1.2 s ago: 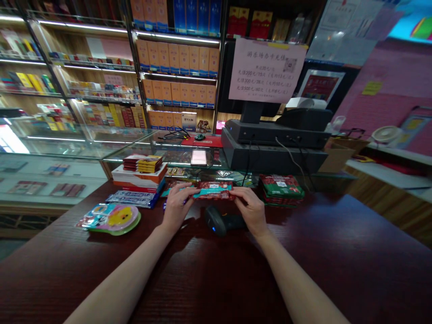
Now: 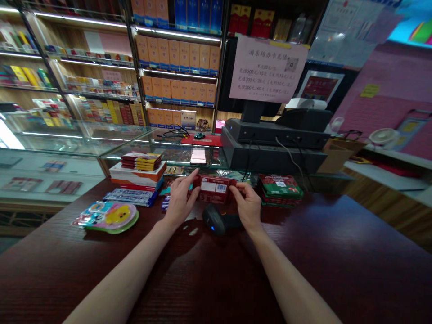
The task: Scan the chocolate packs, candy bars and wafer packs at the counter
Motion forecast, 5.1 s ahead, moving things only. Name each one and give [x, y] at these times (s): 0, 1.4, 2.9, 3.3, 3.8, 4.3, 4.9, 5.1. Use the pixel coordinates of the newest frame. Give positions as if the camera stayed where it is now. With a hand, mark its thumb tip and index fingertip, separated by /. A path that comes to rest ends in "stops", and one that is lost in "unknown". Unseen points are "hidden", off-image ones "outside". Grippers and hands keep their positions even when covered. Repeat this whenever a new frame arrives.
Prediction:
red and teal chocolate pack: [213, 189] [207, 189] [188, 182] stops
black handheld barcode scanner: [219, 221] [219, 221] [217, 216] [221, 198] [221, 197] [221, 198] [214, 220] [214, 221]
left hand: [198, 188]/[198, 170] [196, 199]/[197, 175] [183, 193]/[178, 171] stops
right hand: [231, 186]/[233, 189] [228, 190]/[226, 182] [230, 224]/[221, 209] [231, 210]/[225, 195] [228, 209]/[225, 197] [228, 210]/[226, 198] [223, 233]/[216, 208] [223, 234]/[216, 208]

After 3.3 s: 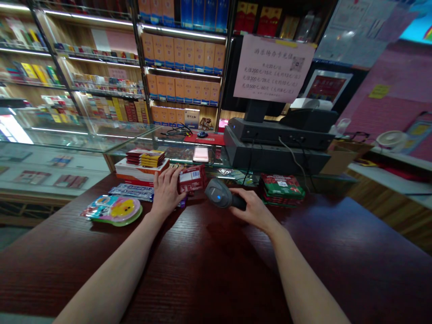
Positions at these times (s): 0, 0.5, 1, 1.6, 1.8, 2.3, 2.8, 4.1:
red and teal chocolate pack: [190, 179] [191, 179] [190, 179] [191, 179] [191, 179] [193, 179] [209, 187] [214, 183]
black handheld barcode scanner: [223, 195] [223, 194] [222, 195] [215, 216] stops
left hand: [184, 190]/[182, 168] [184, 189]/[181, 168] [184, 189]/[181, 168] [184, 189]/[181, 168] [184, 189]/[182, 168] [185, 189]/[184, 168] [197, 194]/[202, 174] [196, 184]/[193, 169]
right hand: [232, 208]/[227, 193] [229, 206]/[227, 194] [229, 207]/[227, 196] [224, 229]/[217, 205] [224, 231]/[217, 206] [223, 224]/[218, 201] [224, 190]/[224, 183] [230, 185]/[229, 187]

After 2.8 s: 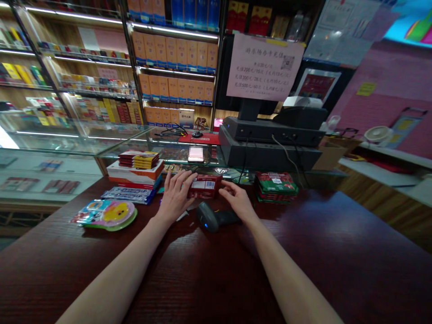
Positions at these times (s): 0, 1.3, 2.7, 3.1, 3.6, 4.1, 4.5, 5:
red and teal chocolate pack: [205, 187] [209, 183] [208, 185] [206, 180] [210, 178] [225, 174] [256, 175] [278, 175]
left hand: [193, 195]/[197, 174] [191, 184]/[188, 170] [195, 189]/[193, 176] [192, 191]/[194, 172] [193, 189]/[195, 168] [204, 185]/[210, 165] [233, 184]/[241, 166] [258, 183]/[264, 168]
right hand: [219, 190]/[219, 183] [226, 184]/[224, 186] [224, 190]/[220, 185] [224, 194]/[222, 179] [226, 193]/[225, 177] [241, 192]/[241, 175] [270, 194]/[271, 177] [292, 192]/[292, 178]

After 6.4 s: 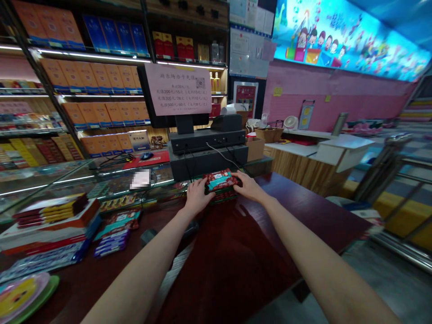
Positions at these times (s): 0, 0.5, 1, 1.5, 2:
left hand: [213, 193]/[207, 178] [205, 194]/[201, 178] [185, 196]/[187, 187] [157, 205]/[163, 199] [130, 217]/[136, 211]
right hand: [234, 186]/[230, 174] [240, 185]/[231, 172] [220, 185]/[209, 174] [187, 197]/[174, 191] [170, 210]/[158, 204]

